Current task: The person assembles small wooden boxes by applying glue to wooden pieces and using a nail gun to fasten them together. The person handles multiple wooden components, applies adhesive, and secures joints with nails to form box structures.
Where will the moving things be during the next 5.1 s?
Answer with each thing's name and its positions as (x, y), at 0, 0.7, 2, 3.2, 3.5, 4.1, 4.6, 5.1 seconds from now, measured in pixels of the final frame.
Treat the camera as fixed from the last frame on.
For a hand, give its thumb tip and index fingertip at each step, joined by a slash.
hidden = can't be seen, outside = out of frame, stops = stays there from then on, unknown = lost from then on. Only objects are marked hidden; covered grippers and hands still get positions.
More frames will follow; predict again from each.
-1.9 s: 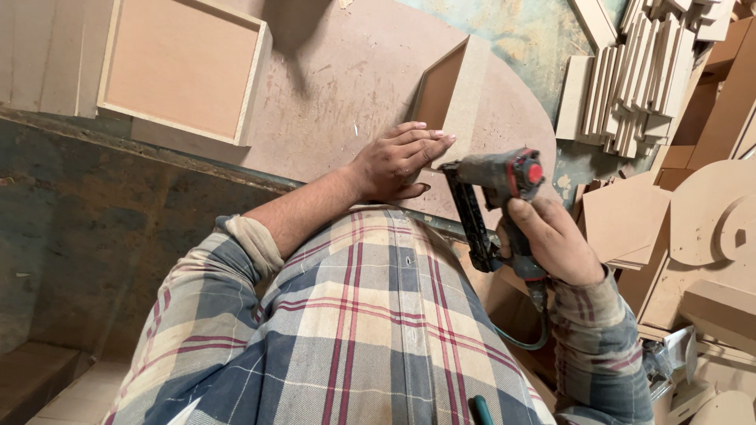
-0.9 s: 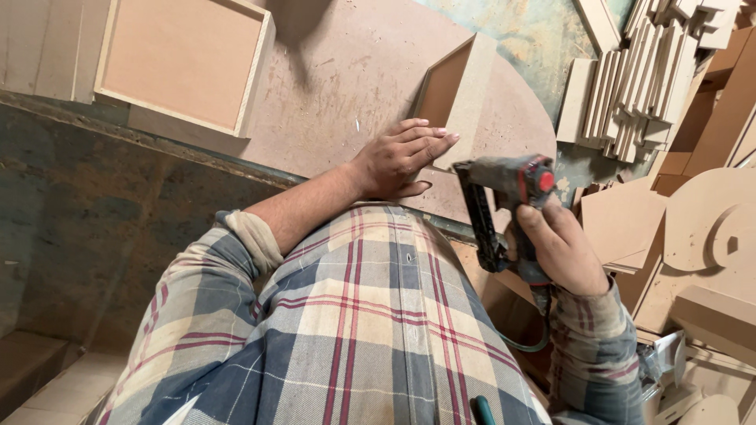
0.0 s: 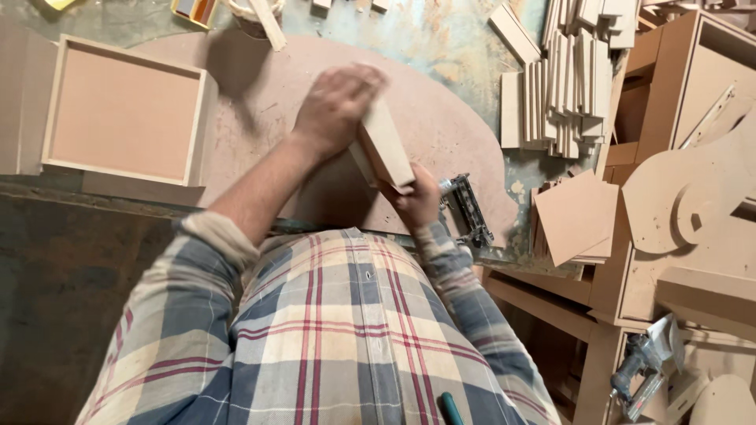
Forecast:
grey pneumatic nail gun with red cap: (458, 210) (458, 210) (449, 208) (426, 198) (424, 196) stops
shallow open wooden box: (378, 136) (340, 127) (348, 116) (352, 119) (351, 118) (353, 119) stops
left hand: (360, 109)/(376, 75) (357, 190)/(357, 178) (357, 179)/(353, 175) (366, 176)/(364, 178) (366, 178)/(363, 179) (369, 180)/(365, 180) (368, 191)/(372, 159) (369, 192)/(374, 156)
right hand: (374, 180)/(391, 158) (376, 188)/(378, 163) (431, 216)/(461, 196) (429, 197)/(439, 212) (427, 196)/(437, 209) (428, 198)/(446, 220) (425, 199)/(440, 214) (429, 200)/(444, 219)

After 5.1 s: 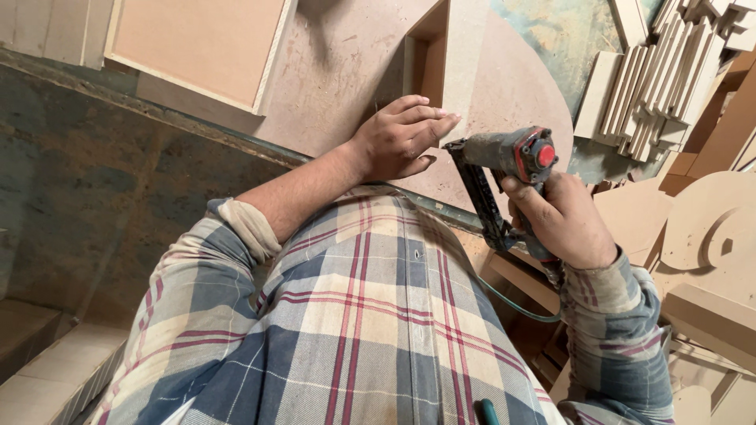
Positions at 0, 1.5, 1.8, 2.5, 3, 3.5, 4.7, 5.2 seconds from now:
grey pneumatic nail gun with red cap: (504, 177) (516, 185) (516, 185) (489, 179) (492, 201) (509, 192) (504, 192) (498, 191)
shallow open wooden box: (448, 65) (436, 77) (438, 79) (443, 79) (441, 77) (440, 83) (443, 77) (445, 77)
left hand: (432, 155)/(455, 117) (423, 158)/(428, 142) (426, 157)/(430, 149) (431, 158)/(427, 150) (431, 156)/(426, 153) (433, 160)/(428, 156) (431, 168)/(441, 148) (433, 172)/(438, 148)
right hand: (510, 183)/(518, 207) (431, 160)/(450, 130) (435, 161)/(446, 139) (464, 197)/(496, 176) (495, 195)/(485, 209) (521, 189)/(512, 213) (518, 191)/(513, 220) (511, 191)/(506, 214)

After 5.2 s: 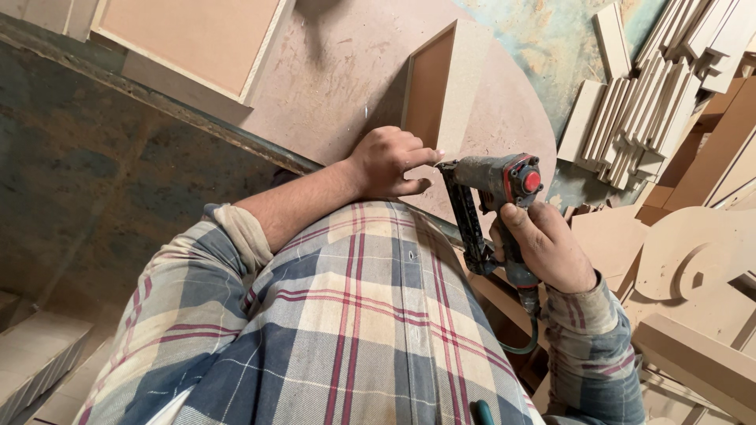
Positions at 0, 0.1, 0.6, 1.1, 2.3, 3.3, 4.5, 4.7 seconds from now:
grey pneumatic nail gun with red cap: (494, 203) (494, 203) (508, 179) (524, 190) stops
shallow open wooden box: (446, 92) (447, 92) (406, 75) (346, 99) outside (253, 32) (231, 20) (232, 19)
left hand: (429, 182)/(435, 160) (429, 181)/(435, 159) (401, 145)/(381, 84) (296, 123)/(307, 86) (220, 69)/(227, 68) (288, 105)/(302, 110) (240, 88)/(241, 85) (232, 82)/(226, 79)
right hand: (505, 204)/(498, 226) (506, 203)/(499, 226) (479, 185)/(508, 177) (435, 127)/(422, 132) (324, 68)/(326, 71) outside/(371, 3) (341, 61)/(333, 56) (329, 53)/(316, 53)

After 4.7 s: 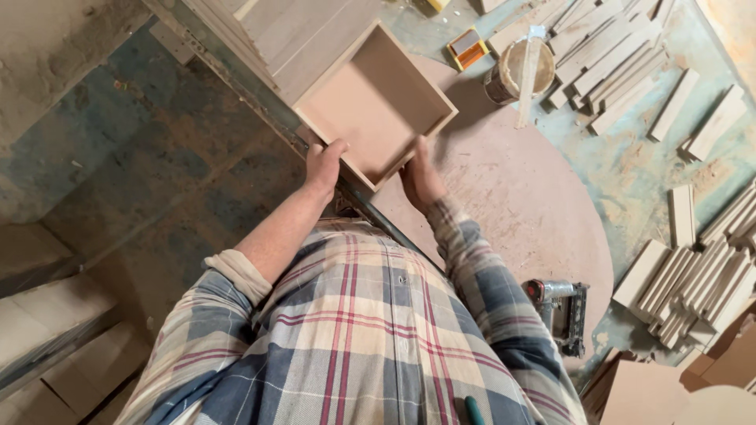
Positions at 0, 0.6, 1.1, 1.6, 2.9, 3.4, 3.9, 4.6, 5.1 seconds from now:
grey pneumatic nail gun with red cap: (558, 309) (593, 330) (554, 308) stops
shallow open wooden box: (374, 106) (340, 88) stops
small wooden side pieces: (639, 273) (639, 273) (639, 273) (621, 295) (527, 241) (490, 249) (493, 245) (483, 239) (487, 239)
left hand: (343, 142)/(336, 137) (374, 230)/(372, 235) (431, 260)/(413, 260) (423, 217)/(421, 216) (474, 248)/(493, 230) (468, 248)/(477, 230) (466, 243)/(472, 234) (449, 233)/(457, 221) (460, 246)/(450, 234)
right hand: (424, 141)/(409, 136) (504, 316)/(542, 317) (568, 298)/(601, 318) (583, 314)/(592, 328) (481, 246)/(492, 224) (470, 255)/(502, 218) (474, 252)/(488, 223) (468, 252)/(481, 226) (468, 250)/(482, 224)

